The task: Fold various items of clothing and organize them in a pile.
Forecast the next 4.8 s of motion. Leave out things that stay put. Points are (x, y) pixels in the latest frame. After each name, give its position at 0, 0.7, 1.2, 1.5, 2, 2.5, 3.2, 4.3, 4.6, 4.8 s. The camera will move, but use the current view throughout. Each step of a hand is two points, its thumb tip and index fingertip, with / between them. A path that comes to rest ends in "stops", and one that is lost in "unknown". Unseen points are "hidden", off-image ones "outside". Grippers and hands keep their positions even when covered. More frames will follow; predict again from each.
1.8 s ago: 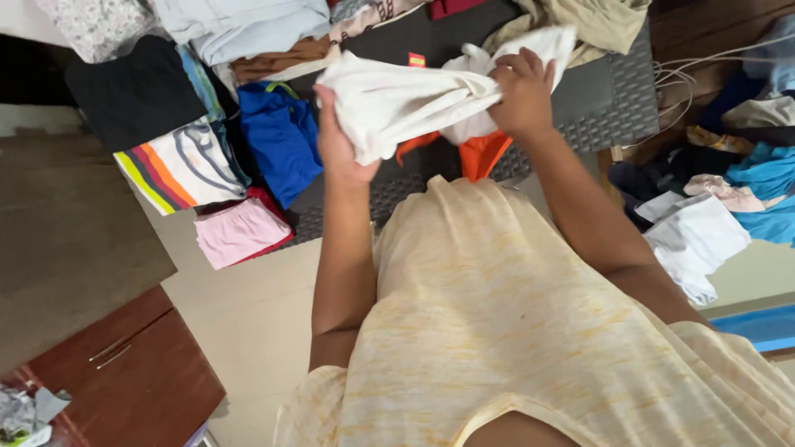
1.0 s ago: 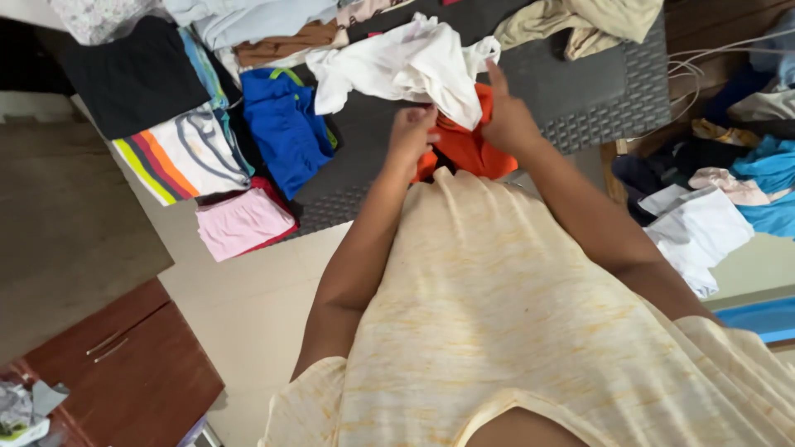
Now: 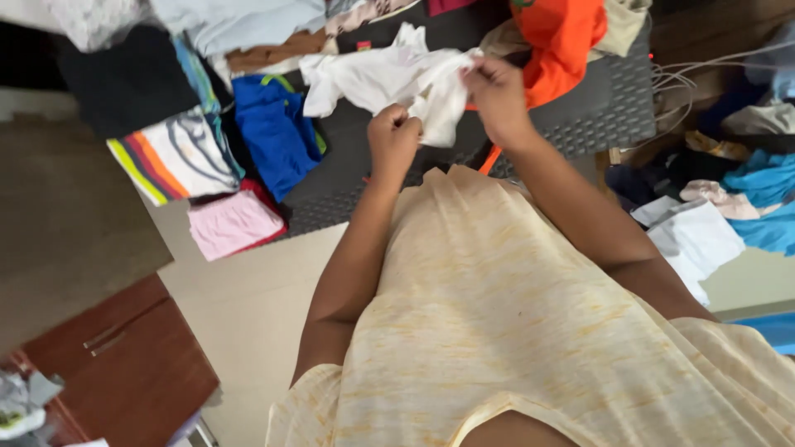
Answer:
white printed T-shirt: (400, 81) (387, 82) (383, 82) (388, 84) (411, 96) (393, 102) (421, 79) (386, 84) (392, 92) (416, 99)
left hand: (420, 121)/(411, 126) (395, 116)/(397, 98) (401, 129)/(394, 86) (399, 111)/(395, 113) (346, 98)/(359, 90) (413, 121)/(420, 126) (351, 126)/(359, 136) (332, 113)/(334, 100) (416, 122)/(413, 101) (434, 145)/(428, 126)
right hand: (462, 70)/(459, 72) (407, 133)/(412, 122) (416, 126)/(415, 119) (434, 125)/(430, 120) (512, 81)/(507, 70) (422, 138)/(419, 129) (413, 123)/(403, 115) (534, 31)/(530, 20) (412, 131)/(402, 118) (404, 125)/(395, 101)

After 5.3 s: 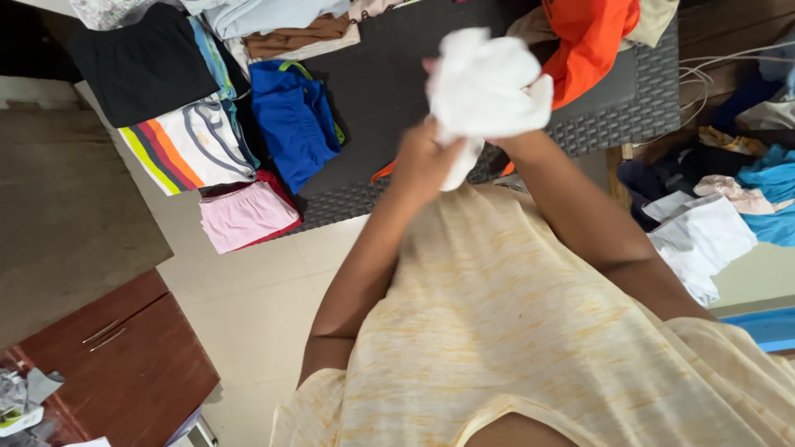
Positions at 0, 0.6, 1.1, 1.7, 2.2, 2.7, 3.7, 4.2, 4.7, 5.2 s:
white printed T-shirt: (487, 89) (435, 105) (419, 55) (422, 63) (412, 94) (427, 82) (430, 63) (489, 96) (522, 96) (568, 37)
left hand: (465, 136)/(461, 119) (432, 128)/(446, 118) (336, 112)/(343, 91) (403, 124)/(390, 68) (316, 110)/(292, 100) (325, 120)/(326, 84) (427, 111)/(422, 101) (443, 96)/(418, 50) (483, 85)/(495, 59) (401, 42)/(400, 38)
right hand: (466, 82)/(429, 59) (454, 104)/(443, 87) (550, 36)/(542, 34) (425, 149)/(428, 110) (535, 60)/(537, 55) (540, 64)/(541, 53) (440, 146)/(441, 75) (563, 120)/(552, 110) (595, 107)/(575, 114) outside

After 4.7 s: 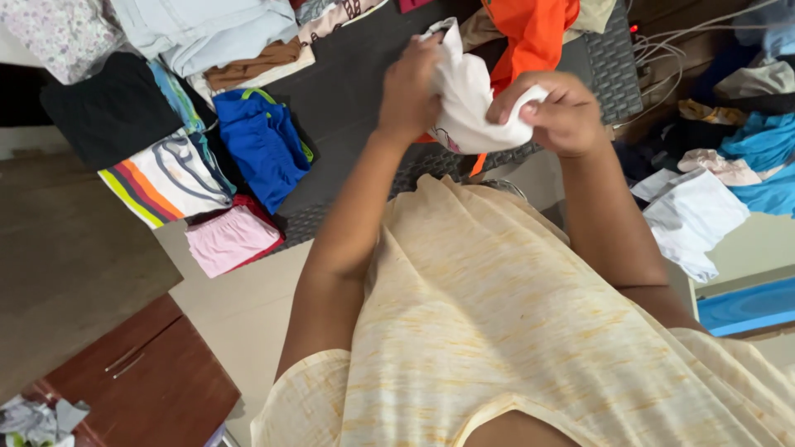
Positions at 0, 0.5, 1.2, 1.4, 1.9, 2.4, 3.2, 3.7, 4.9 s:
white printed T-shirt: (470, 99) (497, 39) (497, 54) (503, 53) (455, 83) (407, 85) (426, 113) (417, 103) (412, 106)
left hand: (438, 90)/(444, 64) (340, 62)/(338, 59) (437, 76)/(432, 68) (381, 79)/(376, 75) (416, 174)/(391, 149) (289, 153)/(246, 134) (325, 225)/(327, 219) (322, 155)/(331, 150) (300, 193)/(299, 195)
right hand: (529, 106)/(514, 114) outside (569, 63)/(560, 58) (629, 24)/(625, 20) (553, 53)/(551, 40) outside (578, 126)/(573, 119) (516, 67)/(521, 34) (510, 114)/(510, 86)

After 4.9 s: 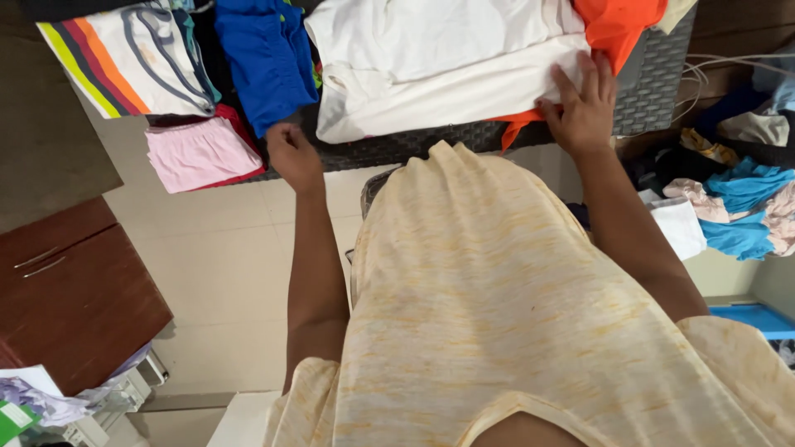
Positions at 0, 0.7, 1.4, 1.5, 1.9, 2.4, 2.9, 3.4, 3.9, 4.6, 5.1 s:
white printed T-shirt: (445, 62) (451, 50) (445, 31) (442, 34) (446, 42) (464, 30) (454, 32) (465, 19) (461, 13) (460, 33) (453, 44)
left hand: (296, 126)/(294, 128) (362, 34)/(355, 9) (341, 6)/(329, 3) outside (345, 14)/outside outside (364, 12)/outside outside outside (339, 18)/(311, 17) (301, 39)/(296, 26)
right hand: (543, 101)/(555, 71) (537, 16)/outside outside outside (537, 1)/outside outside outside outside unknown

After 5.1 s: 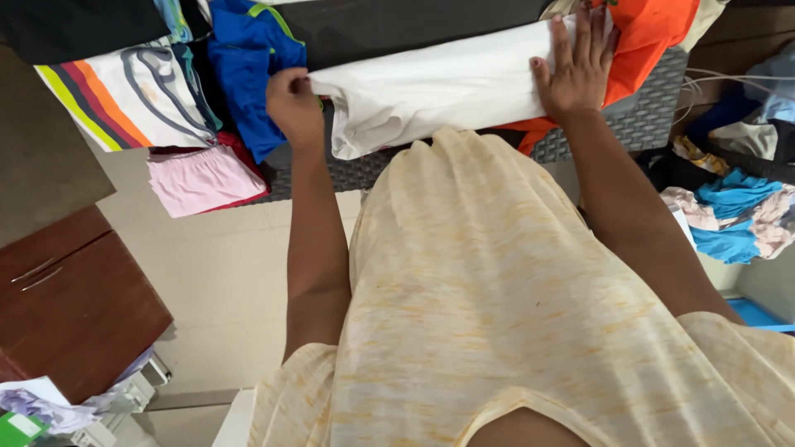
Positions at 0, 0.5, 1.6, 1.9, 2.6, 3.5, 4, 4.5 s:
white printed T-shirt: (453, 84) (466, 75) (412, 88) (411, 89) (362, 100) (396, 120) (320, 118) (273, 74)
left hand: (305, 81)/(301, 69) (399, 111)/(386, 68) (434, 83)/(443, 76) (438, 113)/(414, 78) (387, 128)/(382, 114) (399, 151)/(415, 130) (311, 165)/(303, 116) (269, 106)/(247, 60)
right hand: (533, 59)/(557, 14) (544, 54)/(567, 11) (471, 109)/(480, 77) (491, 90)/(511, 72) (380, 107)/(383, 88) (438, 155)/(433, 130) (370, 125)/(360, 91) (334, 99)/(335, 61)

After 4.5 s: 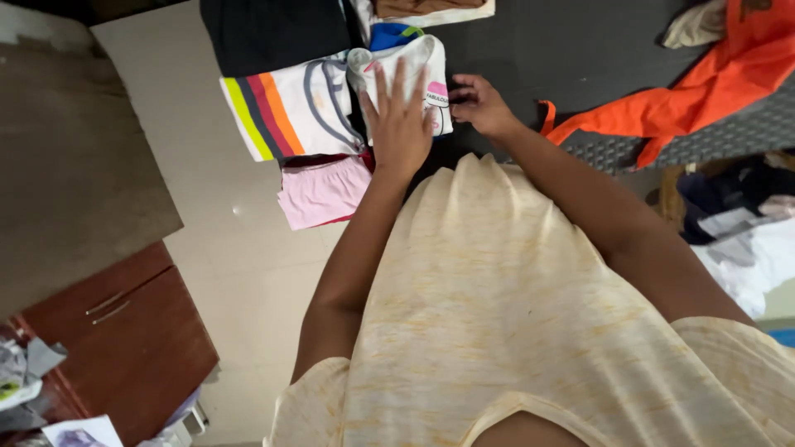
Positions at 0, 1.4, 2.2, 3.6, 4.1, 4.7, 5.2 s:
orange apron with straps: (727, 72) (751, 50) (671, 81) (658, 102) (660, 89) (711, 79) (678, 106)
left hand: (414, 111)/(409, 68) (682, 107)/(662, 76) (573, 101)/(595, 82) (535, 102)/(528, 85) (577, 117)/(572, 85) (677, 133)/(696, 129) (626, 180)/(610, 164)
right hand: (454, 111)/(455, 79) (699, 124)/(701, 104) (736, 78)/(693, 67) (786, 78)/(744, 61) (679, 121)/(674, 101) (783, 69)/outside (779, 93)/(775, 78)

